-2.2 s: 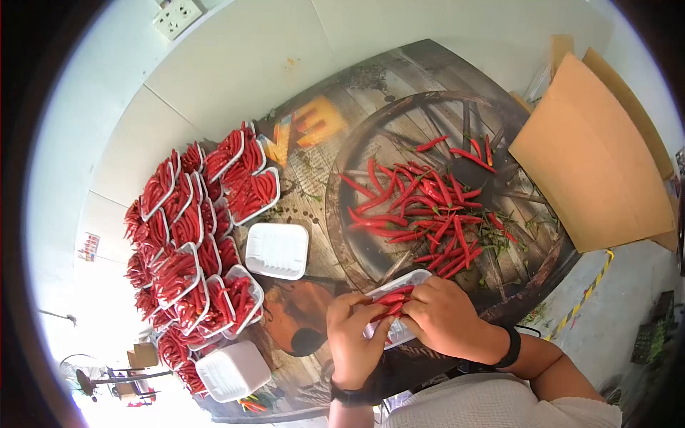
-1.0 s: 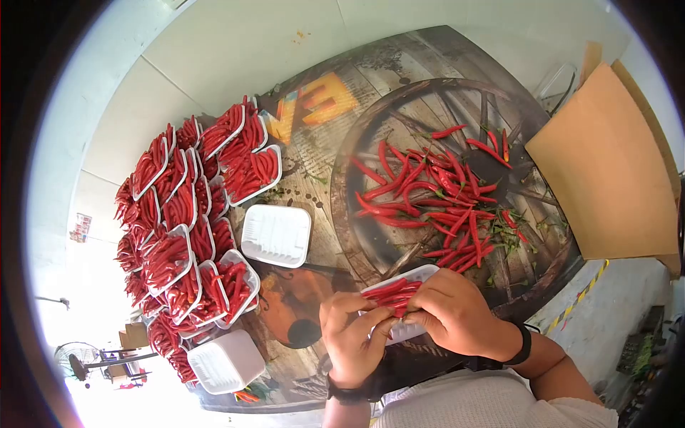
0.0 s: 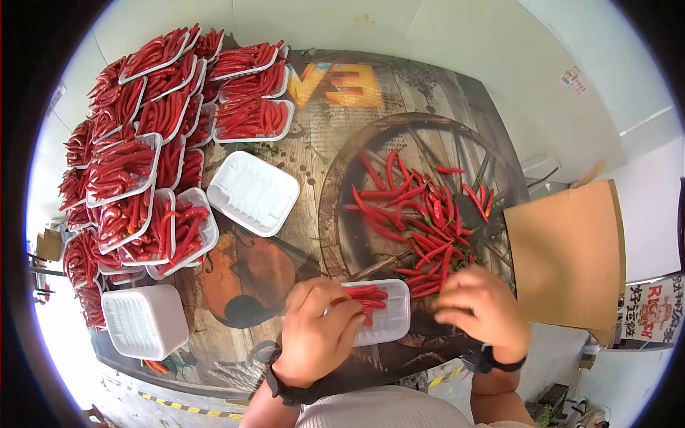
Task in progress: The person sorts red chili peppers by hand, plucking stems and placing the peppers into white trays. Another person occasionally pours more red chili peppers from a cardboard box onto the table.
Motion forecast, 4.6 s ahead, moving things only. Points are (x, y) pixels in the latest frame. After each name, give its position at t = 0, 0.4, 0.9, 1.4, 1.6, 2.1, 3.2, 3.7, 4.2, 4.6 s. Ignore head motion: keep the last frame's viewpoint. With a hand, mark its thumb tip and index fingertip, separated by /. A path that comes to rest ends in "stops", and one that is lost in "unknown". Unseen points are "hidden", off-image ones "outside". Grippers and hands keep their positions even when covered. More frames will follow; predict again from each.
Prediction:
red chili pepper: (385, 231) (381, 230) (580, 255) hidden hidden hidden hidden hidden hidden hidden
red chili pepper: hidden hidden hidden hidden (438, 208) (485, 246) hidden hidden hidden hidden
few red and orange chili peppers: (481, 201) (481, 201) (481, 201) (481, 201) (481, 201) (481, 201) (481, 201) (481, 201) (481, 201) (462, 204)
left hand: (360, 322)/(359, 311) (352, 314)/(349, 299) (350, 312)/(342, 292) (344, 305)/(336, 292) (342, 304)/(334, 292) (343, 308)/(336, 295) (359, 318)/(344, 285) (356, 324)/(356, 301) (362, 330)/(363, 308) (360, 328)/(358, 301)
right hand: (439, 320)/(441, 311) (393, 243)/(398, 230) (552, 270)/(558, 263) (527, 238)/(537, 237) (439, 219)/(452, 217) (485, 255)/(494, 243) (425, 221)/(421, 199) (450, 285)/(460, 246) (461, 220)/(468, 196) (470, 212)/(474, 199)

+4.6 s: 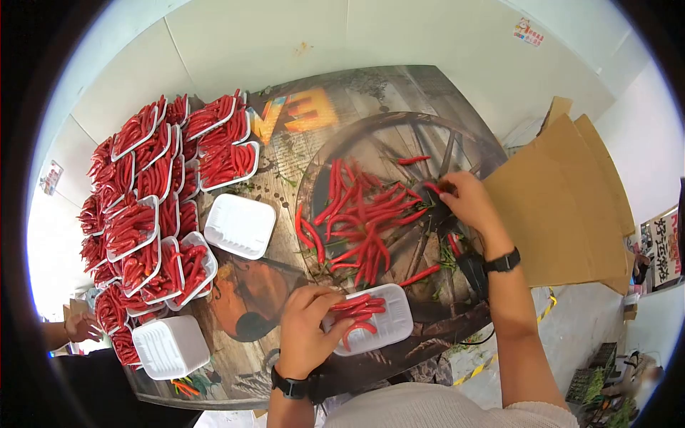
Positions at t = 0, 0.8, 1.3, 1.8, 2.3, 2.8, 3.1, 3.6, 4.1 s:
few red and orange chili peppers: (435, 188) (451, 237) hidden hidden hidden hidden hidden hidden hidden
red chili pepper with yellowish end: hidden hidden hidden (351, 237) (355, 246) (522, 233) hidden hidden hidden
red chili pepper: hidden hidden hidden hidden hidden hidden hidden (375, 217) (389, 234)
right hand: (443, 194)/(444, 181) (458, 196)/(460, 188) (408, 267)/(410, 235) (406, 172)/(404, 157) (367, 247)/(363, 231) (512, 238)/(519, 223) unknown

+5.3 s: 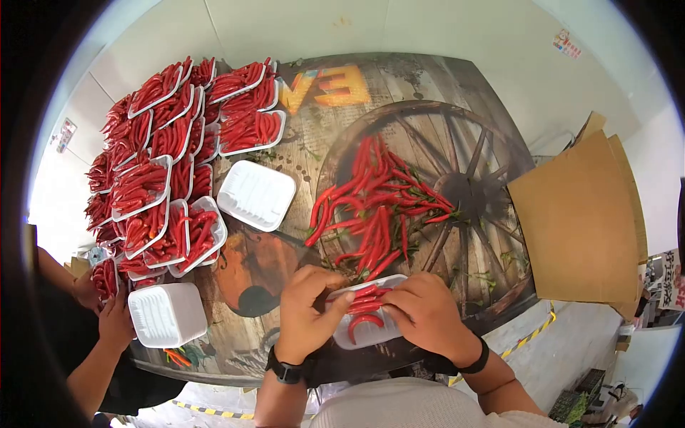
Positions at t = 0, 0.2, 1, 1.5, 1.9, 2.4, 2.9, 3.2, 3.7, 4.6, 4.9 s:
red chili pepper: hidden hidden hidden hidden hidden (387, 285) (357, 292) (357, 292) hidden hidden hidden
red chili pepper: hidden hidden hidden hidden hidden hidden hidden (371, 246) (382, 262) (358, 267) (349, 277)
left hand: (353, 296)/(340, 285) (361, 306)/(351, 280) (338, 286)/(334, 271) (341, 288)/(336, 273) (343, 288)/(338, 276) (332, 280)/(330, 269) (341, 286)/(333, 271) (337, 284)/(332, 272) (356, 294)/(344, 276) (335, 278)/(324, 266) (350, 286)/(342, 273)
right hand: (387, 312)/(385, 302) (389, 307)/(386, 296) (390, 298)/(391, 282) (392, 264)/(395, 251) (388, 229)/(384, 197) (399, 287)/(399, 275) (391, 265)/(387, 253) (384, 266)/(378, 251) (384, 263)/(384, 242) (377, 261)/(382, 252) (370, 269)/(370, 259)

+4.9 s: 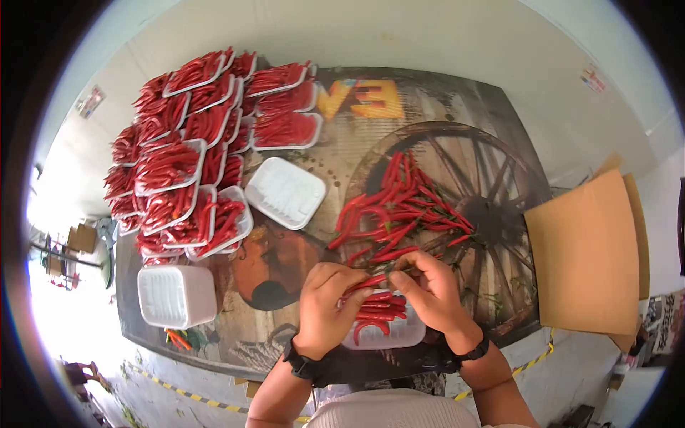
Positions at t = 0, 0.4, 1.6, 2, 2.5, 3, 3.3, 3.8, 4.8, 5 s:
red chili pepper: hidden hidden (376, 288) (382, 292) (375, 289) (380, 292) (360, 277) (369, 303) hidden hidden
red chili pepper: hidden hidden hidden hidden hidden hidden hidden (413, 282) (372, 310) (379, 311)
left hand: (369, 292)/(363, 278) (368, 296)/(368, 280) (369, 299)/(368, 283) (374, 305)/(375, 293) (372, 301)/(368, 286) (374, 303)/(372, 292) (358, 291)/(361, 275) (366, 312)/(361, 297) (373, 314)/(367, 293) (376, 320)/(375, 303)
right hand: (391, 277)/(391, 268) (395, 275)/(390, 278) (390, 280)/(392, 275) (403, 277)/(394, 278) (413, 267)/(423, 245) (394, 279)/(395, 275) (375, 306)/(377, 288) (526, 274)/(527, 262) (396, 317)/(400, 303) (392, 316)/(400, 306)

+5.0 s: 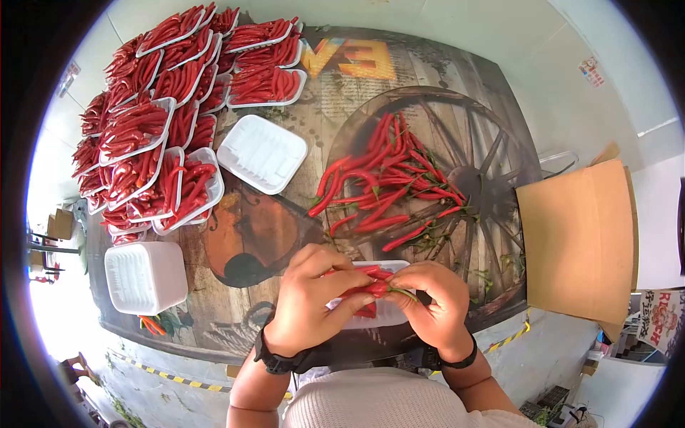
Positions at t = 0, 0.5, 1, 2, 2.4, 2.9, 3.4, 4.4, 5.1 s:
red chili pepper: (368, 289) (370, 306) (365, 309) hidden hidden hidden hidden hidden hidden
red chili pepper: (404, 240) (404, 240) (408, 240) (368, 272) hidden hidden hidden hidden hidden
red chili pepper: (382, 224) (382, 224) (382, 224) (382, 224) (388, 224) (360, 280) (364, 281) hidden hidden
red chili pepper: hidden hidden hidden hidden hidden (387, 206) (379, 213) (379, 277) hidden
left hand: (364, 299)/(364, 279) (370, 314)/(367, 300) (362, 320)/(365, 305) (336, 267)/(334, 257) (353, 275)/(353, 257) (313, 244)/(307, 236) (340, 263)/(336, 249) (359, 293)/(359, 281) (350, 280)/(342, 267)
right hand: (383, 294)/(392, 283) (398, 300)/(397, 291) (428, 253)/(426, 240) (385, 296)/(390, 284) (405, 232)/(412, 215) (378, 286)/(383, 275) (402, 213)/(396, 200) (386, 286)/(394, 263) (411, 238)/(414, 225)

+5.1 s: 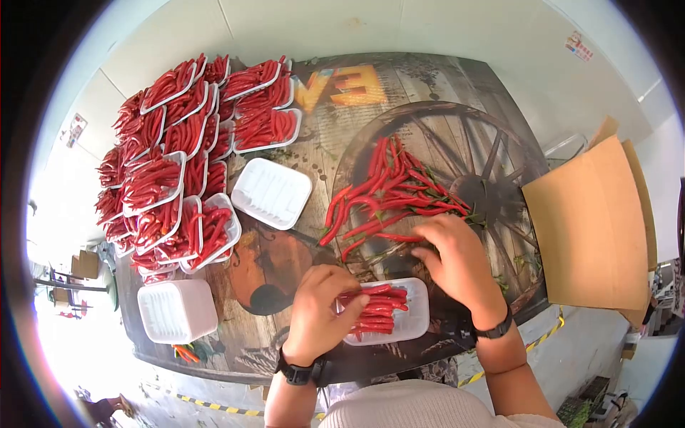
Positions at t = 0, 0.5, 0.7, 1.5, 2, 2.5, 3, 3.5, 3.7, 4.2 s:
red chili pepper: (400, 238) (351, 288) (357, 284) (366, 297) hidden hidden hidden hidden hidden hidden
thin red chili pepper: (352, 247) (352, 247) (352, 247) (352, 247) (352, 247) (358, 230) (374, 283) (365, 284) stops
left hand: (362, 300)/(353, 289) (360, 294)/(350, 273) (365, 298)/(361, 281) (365, 299)/(364, 290) (380, 333)/(381, 323) (353, 300)/(346, 291) (362, 293)/(349, 273) (363, 296)/(355, 278) (358, 293)/(351, 278) (365, 294)/(358, 271)
right hand: (416, 255)/(417, 242) (381, 284)/(374, 271) (381, 281)/(385, 266) (385, 305)/(388, 296) (366, 261)/(355, 254) (374, 256)/(366, 250) (383, 278)/(380, 264) (374, 288)/(368, 275) stops

